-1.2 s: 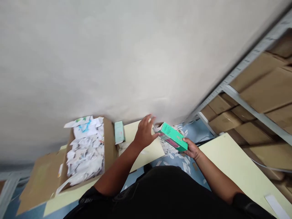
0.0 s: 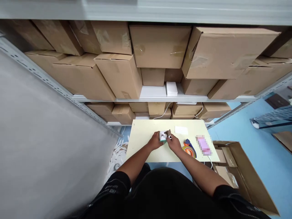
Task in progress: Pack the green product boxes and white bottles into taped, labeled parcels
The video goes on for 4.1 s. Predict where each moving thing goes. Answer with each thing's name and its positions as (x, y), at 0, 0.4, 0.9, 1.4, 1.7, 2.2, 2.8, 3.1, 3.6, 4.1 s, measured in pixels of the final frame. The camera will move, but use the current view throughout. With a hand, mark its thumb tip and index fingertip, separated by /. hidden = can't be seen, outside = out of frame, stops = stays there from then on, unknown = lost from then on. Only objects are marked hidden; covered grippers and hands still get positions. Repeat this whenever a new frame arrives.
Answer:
green product box: (163, 137) (152, 133) (162, 132) (158, 132) (153, 132) stops
white bottle: hidden hidden hidden (162, 136) (160, 136) (159, 136) (163, 125) (164, 124) (167, 124) (168, 125)
left hand: (163, 143)/(161, 132) (157, 135)/(161, 135) (159, 137)/(162, 138) (160, 139)/(161, 134) (161, 145)/(160, 131) (159, 144)/(160, 131) (164, 137)/(158, 122) (162, 131)/(164, 124) (158, 129)/(164, 127) (163, 133)/(165, 128)
right hand: (167, 138)/(167, 138) (168, 139)/(166, 140) (169, 139)/(168, 134) (164, 137)/(164, 136) (161, 142)/(162, 136) (158, 140)/(159, 134) (167, 114)/(172, 116) (169, 112)/(166, 111) (173, 114)/(170, 113) (173, 116)/(171, 113)

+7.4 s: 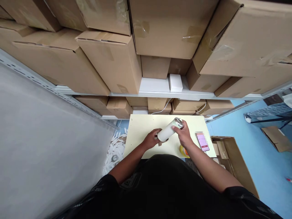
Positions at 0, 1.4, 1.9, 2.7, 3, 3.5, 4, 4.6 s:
green product box: (161, 140) (164, 136) (166, 135) (166, 134) (167, 134) (165, 134) (139, 116) (141, 115)
white bottle: (169, 130) (165, 135) (165, 135) hidden hidden hidden hidden hidden
left hand: (163, 140)/(162, 131) (162, 140)/(161, 131) (163, 139)/(162, 132) (165, 142)/(165, 128) (165, 139)/(166, 130) (164, 142)/(160, 131) (140, 122)/(137, 113) (138, 161)/(137, 158)
right hand: (173, 126)/(177, 122) (168, 136)/(165, 130) (172, 131)/(172, 130) (167, 137)/(166, 131) (168, 137)/(169, 132) (166, 143)/(164, 134) (141, 124)/(142, 116) (155, 143)/(154, 142)

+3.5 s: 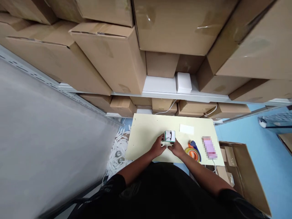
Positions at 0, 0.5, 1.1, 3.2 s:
green product box: (169, 137) (141, 116) stops
left hand: (167, 146)/(164, 134) (143, 123)/(140, 113) (140, 164)/(139, 160) unknown
right hand: (169, 147)/(168, 137) (144, 125)/(146, 116) (157, 146)/(156, 144) unknown

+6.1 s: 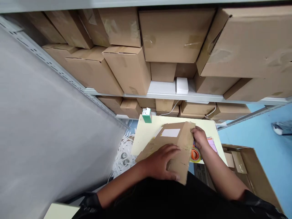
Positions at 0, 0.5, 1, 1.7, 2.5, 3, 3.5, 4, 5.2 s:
brown cardboard shipping box: (169, 149) (167, 148) (162, 146) (166, 144) (167, 137) (168, 135) (167, 135) (168, 134) (158, 136)
orange and blue tape dispenser: (195, 153) (195, 153) (195, 153) (195, 153) (195, 153) (195, 153) (194, 151) (199, 147) (171, 132)
left hand: (179, 183)/(183, 151) (146, 154)/(155, 147) (139, 140)/(147, 140) (155, 137)/(156, 125) (153, 137)/(155, 130) (160, 136)/(161, 131) (160, 136)/(164, 131) (163, 136)/(167, 136) (161, 131)/(161, 131)
right hand: (191, 132)/(190, 128) (192, 137)/(197, 132) (191, 136)/(186, 137) (178, 135)/(183, 129) (185, 133)/(181, 126) (178, 136)/(181, 128) (196, 149)/(202, 148) (201, 147)/(204, 144) (174, 136)/(171, 126)

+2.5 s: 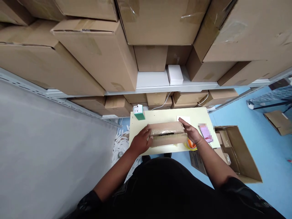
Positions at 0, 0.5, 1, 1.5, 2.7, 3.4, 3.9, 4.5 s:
brown cardboard shipping box: (167, 134) (167, 133) (166, 132) (167, 131) (158, 137) (158, 137) (158, 137) (159, 131)
orange and blue tape dispenser: (192, 144) (192, 144) (191, 139) (196, 136) (166, 130) (162, 130) (160, 130) (159, 127)
left hand: (152, 138)/(153, 130) (159, 135)/(158, 129) (159, 135)/(162, 129) (162, 134)/(165, 133) (159, 130)/(159, 130) (155, 128)/(157, 128) (153, 125)/(156, 128) (148, 129)/(149, 133)
right hand: (184, 127)/(178, 120) (177, 131)/(179, 122) (193, 138)/(198, 136) (199, 137)/(201, 133) (174, 133)/(169, 123) (170, 134)/(167, 124) (169, 136)/(164, 125) (169, 133)/(164, 121)

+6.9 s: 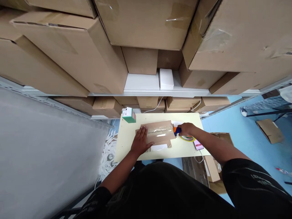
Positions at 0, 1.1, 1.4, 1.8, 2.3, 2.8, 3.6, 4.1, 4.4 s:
brown cardboard shipping box: (156, 134) (158, 138) (154, 132) (153, 137) (151, 135) (153, 142) (158, 153) outside outside
orange and blue tape dispenser: (182, 131) (181, 145) (181, 145) (181, 145) (181, 145) (181, 145) (181, 145) (181, 145) hidden
left hand: (153, 143)/(148, 129) (146, 139)/(145, 131) (141, 147)/(136, 133) (136, 156)/(138, 147) (138, 153)/(137, 141) (133, 154)/(133, 143) (145, 164)/(140, 155) outside outside
right hand: (180, 135)/(179, 129) (176, 135)/(174, 136) (169, 140)/(171, 132) (171, 154)/(168, 146) (167, 150)/(167, 142) (173, 152)/(171, 149) (171, 145)/(170, 143) (138, 191)/(138, 178) outside

